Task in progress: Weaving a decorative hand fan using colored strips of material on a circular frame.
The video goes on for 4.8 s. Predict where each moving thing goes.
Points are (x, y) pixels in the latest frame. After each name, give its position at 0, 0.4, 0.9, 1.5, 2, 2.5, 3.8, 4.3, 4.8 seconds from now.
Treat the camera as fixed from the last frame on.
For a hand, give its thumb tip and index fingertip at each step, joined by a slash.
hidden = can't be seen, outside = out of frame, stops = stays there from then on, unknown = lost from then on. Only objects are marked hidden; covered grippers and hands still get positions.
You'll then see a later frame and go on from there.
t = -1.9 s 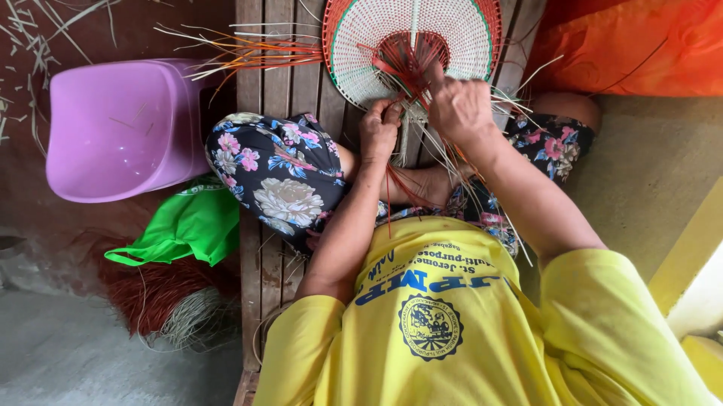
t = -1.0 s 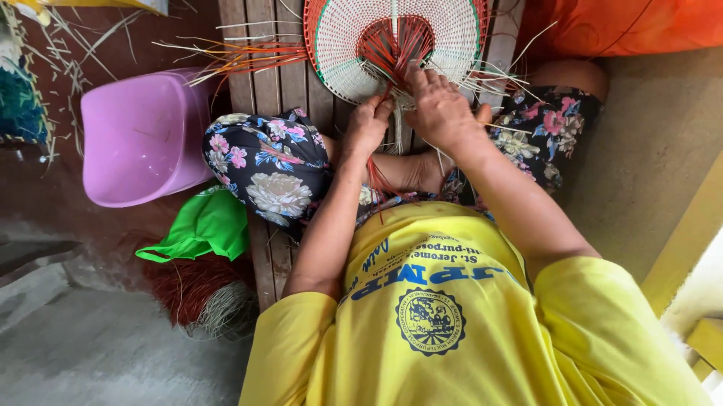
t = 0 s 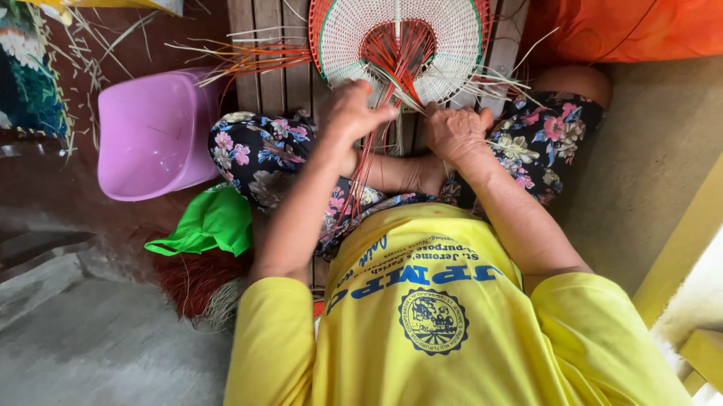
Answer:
round red and white woven fan: (398, 34) (396, 31) (397, 29) (396, 43) (397, 26) (394, 31) (389, 42) stops
left hand: (393, 113)/(370, 97) (408, 108)/(403, 107) (407, 108)/(404, 109) (406, 94)/(404, 95) (406, 97)/(406, 93) (400, 98)/(403, 95) (395, 101)/(398, 108) (402, 103)/(404, 98) (405, 103)/(406, 105)
right hand: (436, 120)/(437, 119) (432, 116)/(436, 119) (434, 127)/(436, 127) (466, 181)/(469, 178) (416, 126)/(411, 110) (404, 112)/(411, 103) (401, 118)/(399, 115) (398, 118)/(396, 115) (393, 97)/(397, 107)

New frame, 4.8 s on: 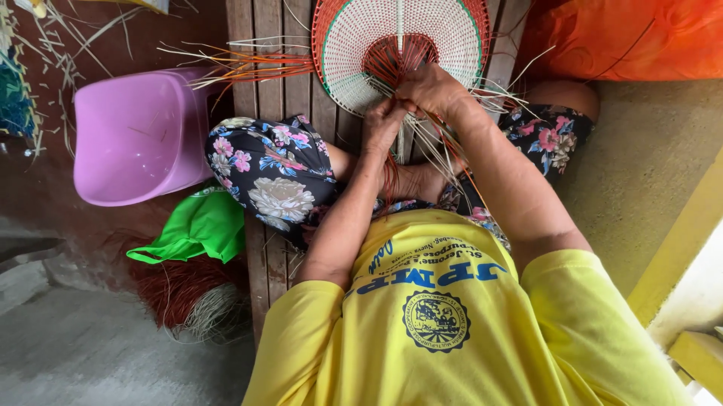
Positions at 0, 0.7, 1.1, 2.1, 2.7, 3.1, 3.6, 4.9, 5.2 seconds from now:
left hand: (410, 104)/(412, 106) (404, 91)/(395, 113) (414, 90)/(408, 93) (407, 92)/(406, 89) (410, 92)/(401, 98) (405, 102)/(402, 108) (403, 103)/(401, 104) stops
right hand: (401, 98)/(406, 107) (407, 90)/(422, 96) (416, 104)/(420, 108) (415, 88)/(428, 96) (386, 134)/(387, 132) (401, 152)/(396, 162) (416, 84)/(411, 79) (416, 100)/(412, 100) (417, 100)/(413, 101)

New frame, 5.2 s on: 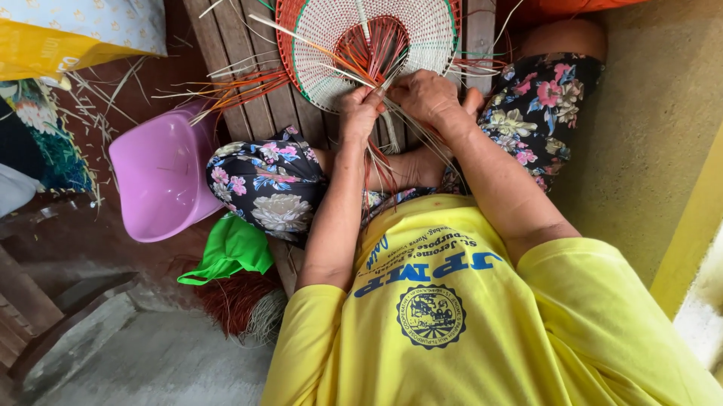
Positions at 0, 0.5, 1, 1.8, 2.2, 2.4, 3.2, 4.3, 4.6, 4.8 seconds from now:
round red and white woven fan: (368, 32) (362, 34) (360, 37) stops
left hand: (381, 89)/(385, 90) (378, 94)/(382, 93) (380, 99)/(383, 94) (374, 96)/(381, 93) (375, 100)/(379, 100) (376, 102)/(380, 98) (371, 100)/(374, 102) (362, 103)/(359, 97) stops
right hand: (391, 90)/(390, 91) (378, 94)/(364, 67) (403, 95)/(408, 104) (390, 53)/(403, 47) (383, 64)/(378, 67) (378, 72)/(374, 73) (381, 81)/(372, 82) (379, 81)/(380, 84) (376, 78)/(373, 81) (374, 76)/(374, 82)

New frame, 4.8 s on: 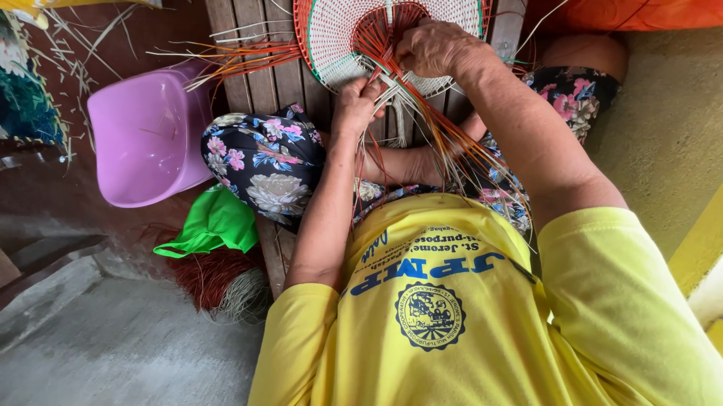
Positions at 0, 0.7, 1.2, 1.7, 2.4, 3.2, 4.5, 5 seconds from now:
left hand: (379, 82)/(382, 83) (386, 87)/(391, 85) (401, 106)/(400, 93) (407, 97)/(403, 95) (391, 90)/(395, 103) (367, 166)/(366, 181) (373, 77)/(375, 87) (392, 90)/(388, 94)
right hand: (401, 59)/(398, 66) (403, 63)/(396, 63) (400, 121)/(419, 80) (417, 103)/(427, 91) (401, 94)/(403, 98) (391, 87)/(401, 88) stops

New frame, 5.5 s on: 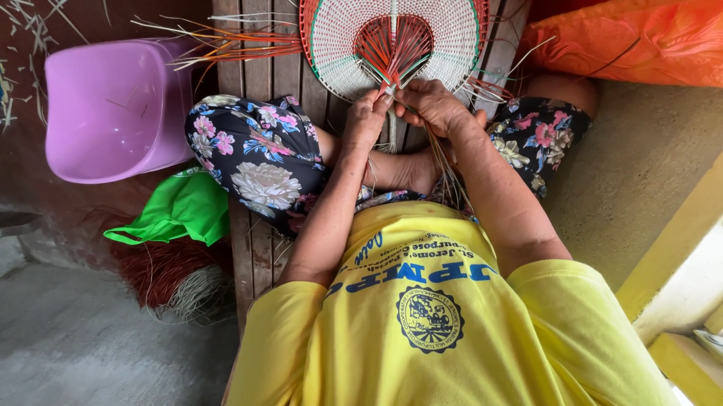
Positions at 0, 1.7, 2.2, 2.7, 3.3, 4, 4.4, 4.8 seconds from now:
round red and white woven fan: (394, 29) (400, 5) outside outside outside stops
left hand: (392, 93)/(389, 94) (394, 64)/(387, 76) (392, 61)/(387, 74) (391, 70)/(387, 87) (393, 71)/(390, 77) (396, 69)/(399, 79) (392, 72)/(392, 74) (395, 72)/(396, 83)
right hand: (393, 91)/(398, 98) (420, 122)/(420, 112) unknown

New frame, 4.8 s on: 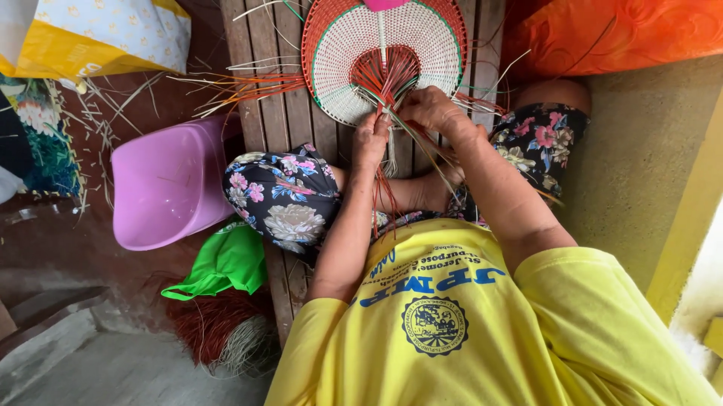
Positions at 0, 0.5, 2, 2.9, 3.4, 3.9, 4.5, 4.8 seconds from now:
left hand: (388, 113)/(392, 122) (386, 113)/(390, 122) (386, 115)/(392, 122) (327, 133)/(329, 123) (376, 116)/(376, 116) (373, 117)/(377, 116) stops
right hand: (396, 118)/(400, 114) (398, 110)/(401, 107) (391, 110)/(395, 116) (382, 121)/(387, 122) (381, 121)/(388, 123) (383, 127)/(390, 125) (378, 123)/(391, 126) (384, 128)/(392, 127)

